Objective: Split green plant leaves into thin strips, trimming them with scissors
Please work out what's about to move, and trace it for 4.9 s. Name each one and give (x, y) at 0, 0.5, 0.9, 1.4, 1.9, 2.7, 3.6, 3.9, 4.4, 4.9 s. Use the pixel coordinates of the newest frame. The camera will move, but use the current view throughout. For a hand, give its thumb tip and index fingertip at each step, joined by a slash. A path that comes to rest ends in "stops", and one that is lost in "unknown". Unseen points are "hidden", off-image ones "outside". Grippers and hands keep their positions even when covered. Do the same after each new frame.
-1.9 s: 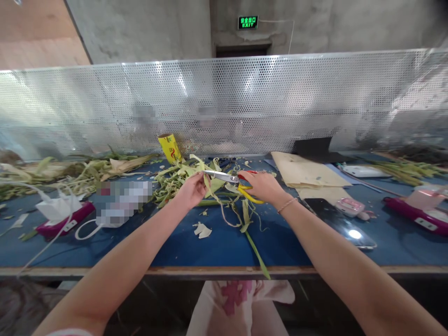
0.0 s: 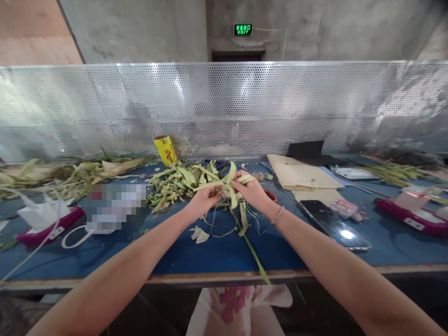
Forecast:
pale green split leaf: (228, 186) (221, 184) (221, 186) (220, 184) (221, 186) (217, 184) (218, 185) (219, 190) stops
left hand: (225, 198)/(224, 193) (223, 186)/(216, 196) (218, 180)/(214, 191) (219, 186)/(215, 188) (220, 188)/(217, 193) (211, 181)/(211, 185) (215, 182)/(211, 186) (219, 187)/(212, 191) (224, 190)/(219, 191) (224, 188)/(219, 190)
right hand: (230, 182)/(233, 182) (225, 187)/(226, 188) (226, 190)/(223, 180) (224, 193)/(221, 197) (229, 189)/(220, 185) (220, 203)/(216, 207) (226, 193)/(218, 185) (224, 196)/(217, 191) (224, 201)/(219, 206) (223, 198)/(218, 201)

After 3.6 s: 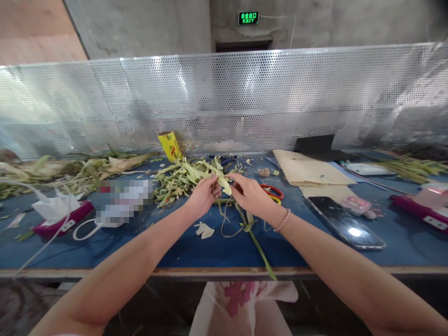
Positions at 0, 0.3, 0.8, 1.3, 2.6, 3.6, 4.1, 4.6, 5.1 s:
pale green split leaf: (223, 180) (224, 185) (226, 187) (224, 185) (217, 188) (228, 178) (219, 177) (223, 180) (226, 196)
left hand: (219, 177)/(216, 181) (224, 182)/(217, 186) (229, 185)/(224, 186) (229, 183)/(224, 186) (225, 185)/(221, 194) (227, 185)/(221, 184) (223, 177)/(216, 182) (223, 181)/(216, 192) (229, 204)/(226, 202)
right hand: (231, 188)/(223, 180) (229, 191)/(222, 186) (229, 196)/(224, 201) (228, 193)/(223, 196) (236, 185)/(225, 177) (227, 193)/(230, 178) (229, 211)/(214, 203) (233, 190)/(228, 168) (228, 202)/(218, 197)

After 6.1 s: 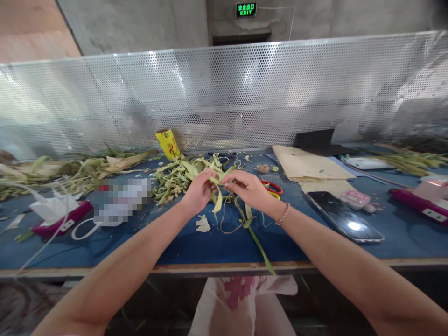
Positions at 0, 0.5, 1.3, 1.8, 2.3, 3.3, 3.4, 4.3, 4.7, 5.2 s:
pale green split leaf: (218, 182) (219, 177) (224, 178) (223, 174) (223, 180) (225, 173) (224, 174) (224, 181) stops
left hand: (212, 170)/(212, 179) (217, 172)/(216, 181) (228, 187)/(222, 189) (225, 181)/(217, 188) (233, 191)/(224, 195) (221, 176)/(222, 178) (219, 175)/(221, 178) (228, 182)/(228, 182) (227, 179)/(222, 187) (223, 190)/(222, 182)
right hand: (228, 184)/(221, 185) (222, 197)/(222, 188) (223, 179)/(233, 192) (231, 170)/(227, 169) (224, 179)/(232, 177) (221, 181)/(221, 173) (222, 181)/(220, 170) (232, 178)/(226, 181) stops

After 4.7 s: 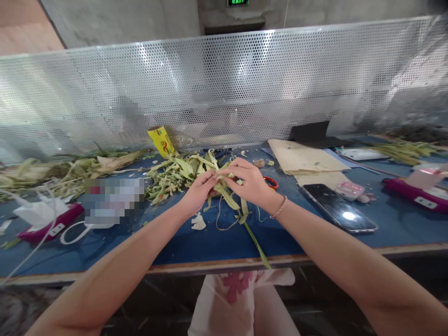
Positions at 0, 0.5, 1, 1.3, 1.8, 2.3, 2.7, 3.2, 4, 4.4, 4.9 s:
left hand: (221, 176)/(216, 184) (217, 187)/(216, 179) (219, 178)/(216, 176) (217, 173)/(215, 175) (218, 172)/(219, 175) (219, 173)/(212, 175) (220, 176)/(221, 175) (216, 178)/(218, 179) (210, 170)/(207, 172) (210, 170)/(206, 172) (203, 168)/(201, 172)
right hand: (226, 177)/(216, 177) (229, 175)/(218, 179) (227, 174)/(219, 176) (226, 176)/(218, 178) (227, 176)/(219, 172) (226, 179)/(224, 184) (227, 176)/(229, 180) (226, 178)/(227, 186) (231, 162)/(224, 169) (230, 159)/(220, 166) (220, 175)/(210, 172)

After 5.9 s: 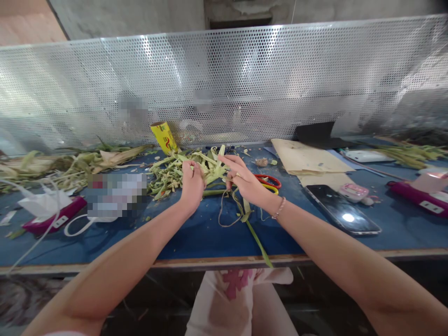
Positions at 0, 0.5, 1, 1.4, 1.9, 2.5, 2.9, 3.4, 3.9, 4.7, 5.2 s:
pale green split leaf: (216, 172) (218, 171) (216, 173) (217, 170) (222, 169) (225, 172) (223, 173) (222, 174) (224, 174) (223, 173) (220, 171)
left hand: (199, 163)/(197, 168) (215, 166)/(212, 175) (200, 161)/(200, 168) (199, 155)/(201, 165) (223, 172)/(218, 178) (223, 179)/(224, 179) (222, 172)/(223, 181) (224, 177)/(222, 182) (226, 173)/(223, 183) (227, 179)/(223, 181) (218, 177)/(213, 165)
right hand: (234, 178)/(214, 157) (224, 176)/(215, 165) (227, 179)/(214, 158) (227, 178)/(217, 154) (228, 177)/(219, 157) (242, 173)/(230, 158) (232, 176)/(224, 161) (228, 177)/(231, 177) (227, 177)/(229, 180) (227, 174)/(227, 176) (226, 174)/(227, 176)

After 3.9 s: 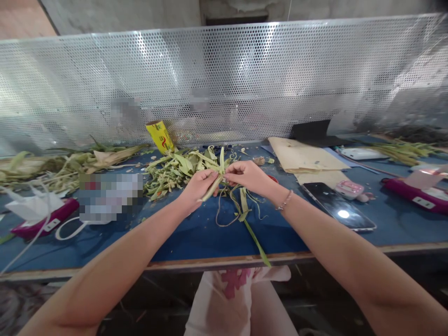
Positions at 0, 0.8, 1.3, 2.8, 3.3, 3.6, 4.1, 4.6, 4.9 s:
pale green split leaf: (221, 174) (219, 173) (217, 171) (224, 172) (221, 179) (218, 185) (217, 188) (220, 172) (220, 173)
left hand: (222, 172)/(220, 182) (224, 178)/(220, 181) (214, 177)/(209, 164) (217, 178)/(223, 169) (214, 183)/(216, 175) (212, 190)/(213, 183) (211, 191)/(213, 186) (215, 177)/(213, 175) (215, 175)/(213, 179)
right hand: (224, 176)/(226, 180) (223, 173)/(224, 175) (222, 173)/(224, 176) (244, 160)/(230, 169) (234, 182)/(223, 177) (222, 184)/(221, 186) (220, 187)/(218, 192) (225, 171)/(224, 174) (225, 171)/(223, 174)

